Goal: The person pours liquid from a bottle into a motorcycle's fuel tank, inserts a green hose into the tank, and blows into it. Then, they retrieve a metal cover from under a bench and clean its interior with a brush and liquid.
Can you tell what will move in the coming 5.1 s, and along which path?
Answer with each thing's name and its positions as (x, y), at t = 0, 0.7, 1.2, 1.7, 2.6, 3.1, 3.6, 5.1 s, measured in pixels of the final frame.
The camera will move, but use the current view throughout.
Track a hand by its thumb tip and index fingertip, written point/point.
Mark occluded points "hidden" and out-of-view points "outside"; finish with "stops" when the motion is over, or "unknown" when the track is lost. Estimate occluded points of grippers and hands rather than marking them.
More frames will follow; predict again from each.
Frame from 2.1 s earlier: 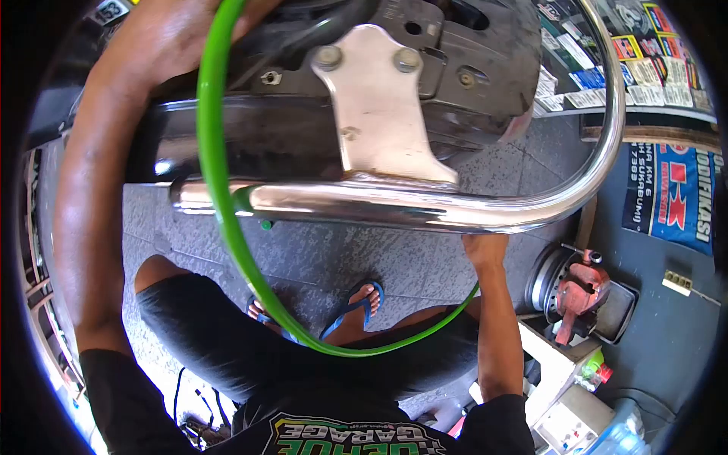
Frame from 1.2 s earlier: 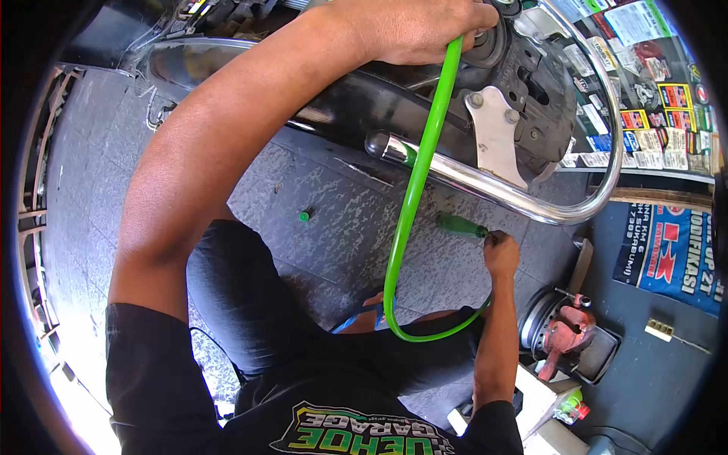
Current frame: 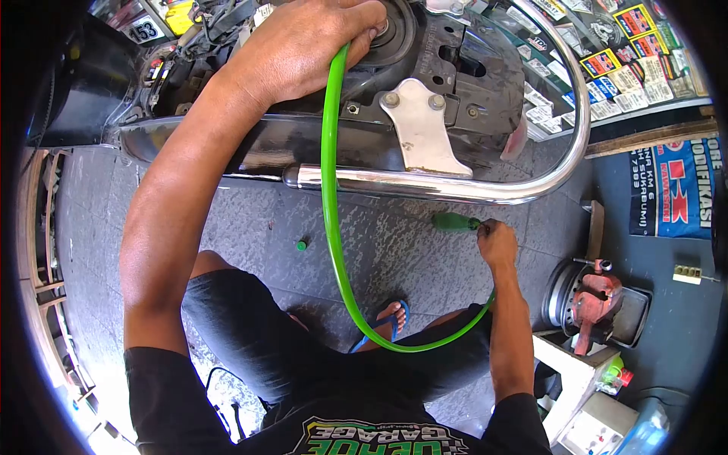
green hose: (337, 259) (337, 259) (345, 263) (345, 263) (357, 267) (363, 266) (364, 271) (290, 270)
left hand: (369, 30)/(374, 21) (371, 29)/(373, 21) (375, 26)/(370, 18) (375, 27)/(370, 19) (376, 24)/(364, 20) (377, 26)/(360, 23) (375, 11)/(350, 17) (306, 8)/(286, 17)

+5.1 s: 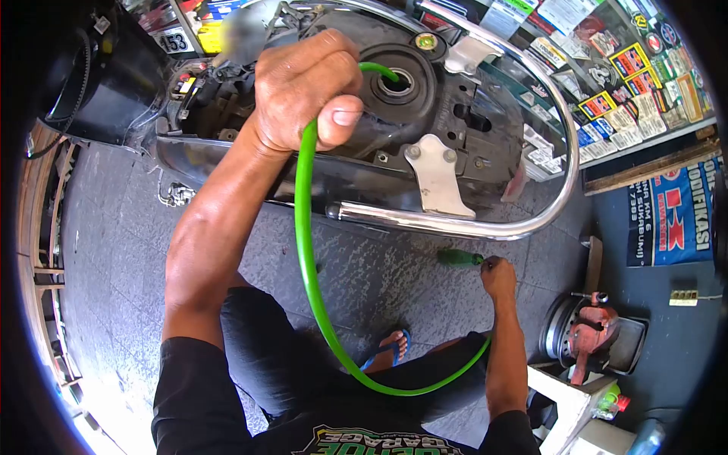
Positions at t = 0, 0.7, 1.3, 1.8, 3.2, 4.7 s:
green hose: (312, 290) (312, 289) (290, 258) (318, 206) (437, 169) (370, 127)
left hand: (374, 92)/(344, 81) (378, 98)/(345, 80) outside outside (355, 139)/(350, 140) (368, 110)/(357, 128)
right hand: (487, 260)/(487, 260) (490, 262)/(492, 262) (545, 267)/(537, 267) (551, 291)/(546, 290) (423, 37)/(454, 46) (403, 95)/(375, 51)

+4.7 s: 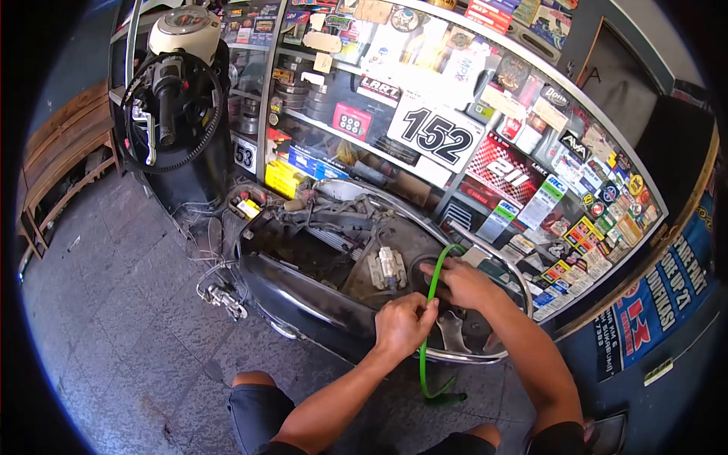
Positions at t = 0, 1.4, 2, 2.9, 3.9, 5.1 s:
green hose: (429, 305) (437, 328) stops
green plastic bottle: (447, 399) (447, 399) (447, 399) (447, 399) (453, 398) (382, 411)
left hand: (435, 298)/(424, 305) (438, 296)/(424, 309) (354, 358)/(361, 363) (352, 406)/(342, 402) (458, 401)/(459, 382) (374, 412)/(371, 405)
right hand: (439, 287)/(429, 260) (423, 280)/(435, 266) (423, 281)/(435, 264) (507, 388)/(508, 382) (473, 392)/(477, 383) (377, 413)/(387, 405)

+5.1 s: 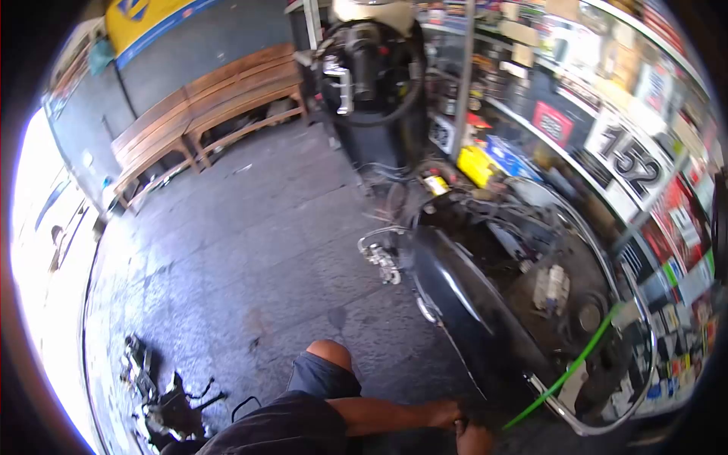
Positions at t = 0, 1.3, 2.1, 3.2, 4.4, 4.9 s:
green plastic bottle: (460, 425) (150, 81) (189, 101) (210, 158) (220, 158) (226, 155)
left hand: (453, 423)/(456, 415) (159, 107)/(166, 96) (190, 119)/(196, 115) (211, 172)/(217, 166) (221, 173)/(226, 167) (232, 128)/(233, 128)
right hand: (455, 425)/(468, 423) (151, 79)/(161, 76) (189, 106)/(194, 102) (210, 165)/(215, 162) (218, 165)/(224, 163) (226, 165)/(231, 167)

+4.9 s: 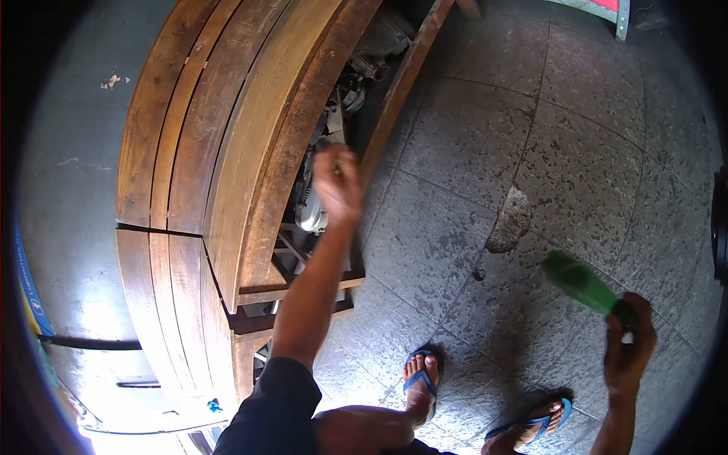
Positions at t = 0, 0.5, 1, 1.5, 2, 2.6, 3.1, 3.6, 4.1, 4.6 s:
green plastic bottle: (584, 286) (639, 358) (631, 342) (633, 353) (623, 355) (621, 358) (634, 368) (633, 400) hidden hidden
silver metal transmission cover: (313, 196) (322, 182) (372, 207) (390, 219) (460, 289) (471, 301) (414, 328) (430, 309) hidden hidden
left hand: (342, 150)/(346, 149) (317, 192)/(299, 188) (349, 196)/(347, 207) (400, 206)/(375, 189) (474, 287)/(448, 272) (434, 255)/(456, 271) (409, 322)/(460, 331) (346, 285)/(383, 265) unknown
right hand: (613, 313)/(626, 295) (657, 390)/(666, 378) (652, 379)/(662, 365) (649, 391)/(663, 377) (639, 390)/(653, 375) (634, 391)/(648, 378) (643, 397)/(657, 385) (634, 426)/(648, 418) unknown

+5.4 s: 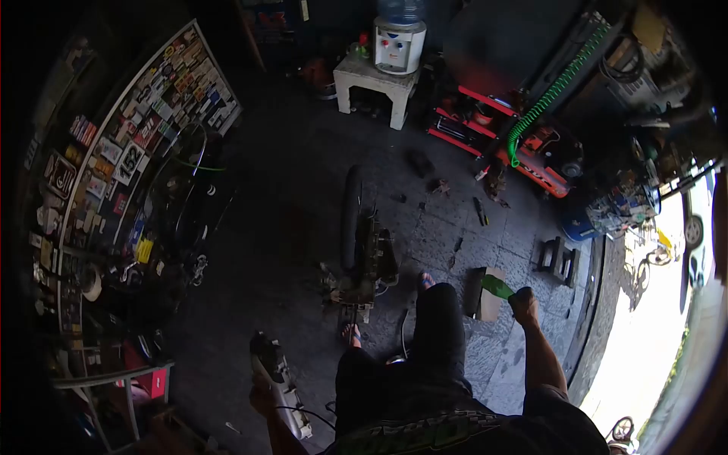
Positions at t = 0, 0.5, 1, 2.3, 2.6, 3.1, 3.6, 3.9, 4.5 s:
green plastic bottle: (498, 287) (485, 203) (461, 211) (461, 208) (461, 208) (461, 208) hidden hidden hidden
silver metal transmission cover: (279, 383) (392, 390) (408, 348) (404, 320) (408, 289) (407, 278) (409, 271) (406, 269) (404, 267)
dark rectangular tray: (387, 264) (387, 264) (387, 264) (383, 254) (405, 248) (414, 240) stops
small paintbrush: hidden hidden (380, 247) (380, 247) (380, 247) (412, 251) (406, 252) (406, 251) (399, 254)
left hand: (260, 374)/(264, 387) (373, 401)/(385, 404) (418, 362)/(408, 355) (416, 332)/(399, 327) (417, 298)/(401, 294) (412, 279)/(401, 281) (410, 275)/(401, 275) (409, 277)/(400, 277) (401, 283)/(395, 283)
right hand: (510, 298)/(515, 296) (493, 202)/(496, 196) (466, 206)/(466, 201) (399, 252)/(397, 250) (423, 250)/(419, 250) (422, 238)/(421, 238) (419, 238)/(418, 239) (419, 239)/(418, 240) (414, 241)/(412, 243)

